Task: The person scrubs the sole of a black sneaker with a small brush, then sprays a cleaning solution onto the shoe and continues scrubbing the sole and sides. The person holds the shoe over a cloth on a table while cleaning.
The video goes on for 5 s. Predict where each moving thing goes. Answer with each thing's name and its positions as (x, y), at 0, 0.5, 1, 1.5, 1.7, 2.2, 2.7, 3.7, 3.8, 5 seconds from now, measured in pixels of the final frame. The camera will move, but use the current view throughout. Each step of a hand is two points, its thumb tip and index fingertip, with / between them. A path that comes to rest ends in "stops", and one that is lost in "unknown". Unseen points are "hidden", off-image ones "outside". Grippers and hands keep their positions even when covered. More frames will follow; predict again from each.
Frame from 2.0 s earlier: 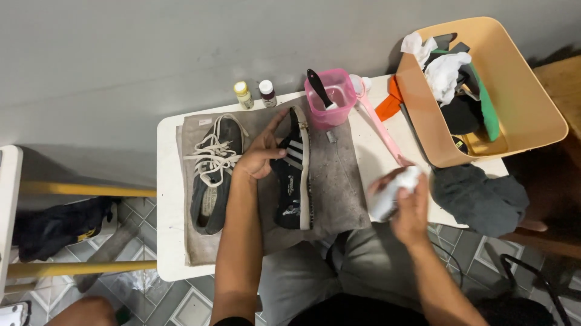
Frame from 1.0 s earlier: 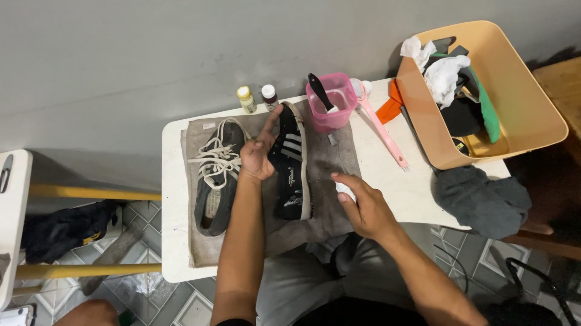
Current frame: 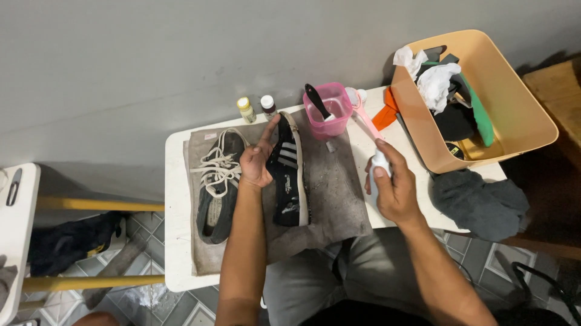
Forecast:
white spray bottle: (379, 167) (385, 146) (386, 144) (386, 144) (396, 123) (378, 94) stops
small clear toothbrush: (339, 165) (339, 165) (339, 165) (339, 165) (339, 165) (339, 165) (339, 166) (345, 130) (331, 153) (309, 178)
left hand: (260, 151)/(277, 117) (260, 148)/(275, 113) (260, 145)/(274, 115) (262, 145)/(275, 116) (261, 145)/(275, 116) (262, 145)/(275, 117) (262, 146)/(274, 117) (265, 148)/(274, 121) (265, 148)/(273, 120) (263, 147)/(265, 123)
right hand: (382, 168)/(379, 143) (386, 142)/(394, 126) (392, 160)/(396, 166) (375, 153)/(418, 123) (389, 128)/(407, 122) (375, 98)/(385, 86) (353, 187)/(354, 181) (364, 127)/(372, 126) (350, 148)/(358, 142) (325, 170)/(331, 166)

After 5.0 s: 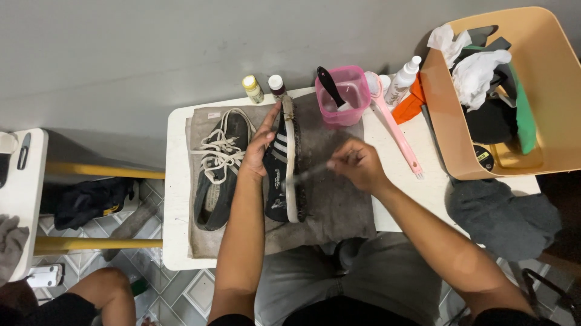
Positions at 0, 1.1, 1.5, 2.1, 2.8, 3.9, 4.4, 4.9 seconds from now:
small clear toothbrush: (312, 172) (315, 170) (320, 175) (321, 144) (356, 92) (370, 83) (311, 125) (309, 134)
left hand: (267, 131)/(272, 103) (273, 131)/(278, 101) (268, 130)/(275, 102) (267, 135)/(272, 103) (268, 135)/(273, 102) (278, 147)/(285, 97) (262, 132)/(273, 104) (267, 125)/(273, 103)
right hand: (331, 165)/(338, 161) (333, 160)/(339, 157) (331, 165)/(338, 161) (338, 142)/(345, 144) (372, 89)/(386, 103) (390, 70)/(405, 70) (325, 112)/(330, 103) (325, 129)/(334, 131)

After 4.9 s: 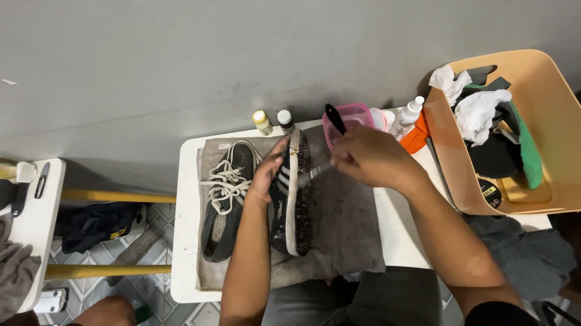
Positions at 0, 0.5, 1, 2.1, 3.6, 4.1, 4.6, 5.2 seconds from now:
small clear toothbrush: (320, 169) (310, 156) (309, 177) (313, 178) (312, 171) (306, 152) (309, 170) (308, 160)
right hand: (336, 165)/(345, 167) (327, 151)/(335, 153) (322, 168)/(328, 172) (321, 173)/(329, 170) (320, 166)/(331, 165) (323, 150)/(332, 150) (325, 146)/(333, 146) (324, 156)/(335, 153)

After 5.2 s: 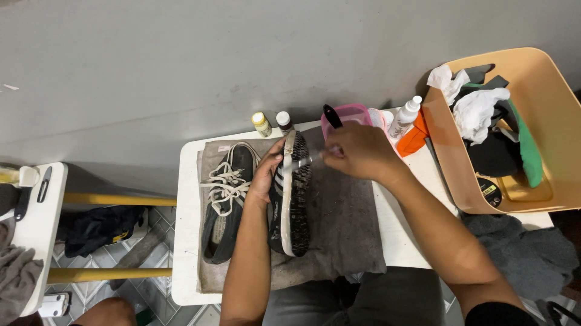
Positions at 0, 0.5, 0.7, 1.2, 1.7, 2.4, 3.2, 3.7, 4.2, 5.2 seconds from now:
small clear toothbrush: (306, 161) (308, 170) (308, 174) (308, 156) (308, 166) (307, 173) (305, 162) (304, 156) (300, 170) (367, 113)
right hand: (323, 157)/(333, 154) (321, 163)/(330, 158) (320, 166)/(328, 163) (322, 150)/(334, 149) (319, 158)/(331, 157) (319, 155)/(327, 152) (318, 154)/(330, 155) (318, 153)/(328, 155) (316, 164)/(324, 166) (388, 116)/(387, 111)

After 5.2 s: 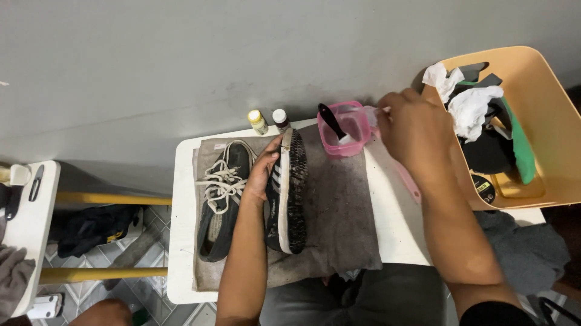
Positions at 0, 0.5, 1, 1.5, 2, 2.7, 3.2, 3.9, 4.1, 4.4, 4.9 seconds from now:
small clear toothbrush: (363, 110) (344, 124) (303, 149) (311, 165) (305, 152) (301, 166) (303, 173) (305, 176) (302, 181) (309, 179) (351, 137)
right hand: (384, 114)/(383, 109) (368, 128)/(368, 122) (327, 147)/(330, 144) (328, 158)/(334, 155) (324, 148)/(327, 145) (318, 168)/(323, 170) (320, 166)/(325, 168) (319, 167)/(324, 170) (319, 171)/(323, 173) (328, 170)/(332, 172) (366, 137)/(363, 135)

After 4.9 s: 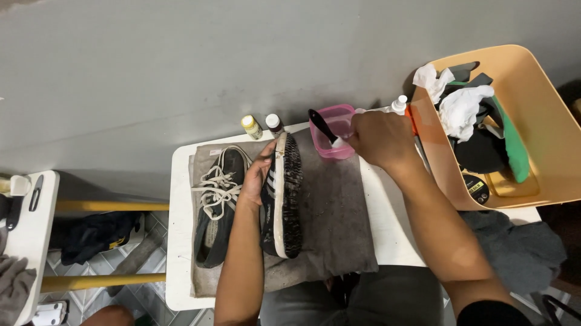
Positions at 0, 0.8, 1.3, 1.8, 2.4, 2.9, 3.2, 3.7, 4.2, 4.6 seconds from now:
small clear toothbrush: (344, 139) (343, 136) (296, 185) (293, 186) (289, 180) (290, 186) (294, 202) (294, 206) (296, 198) (295, 199)
right hand: (358, 138)/(356, 137) (356, 145)/(343, 133) (315, 175)/(318, 181) (311, 174)/(317, 180) (305, 172)/(317, 172) (302, 176)/(313, 178) (310, 192)/(313, 191) (307, 192)/(311, 195) (304, 187)/(308, 189) (307, 188)/(312, 190)

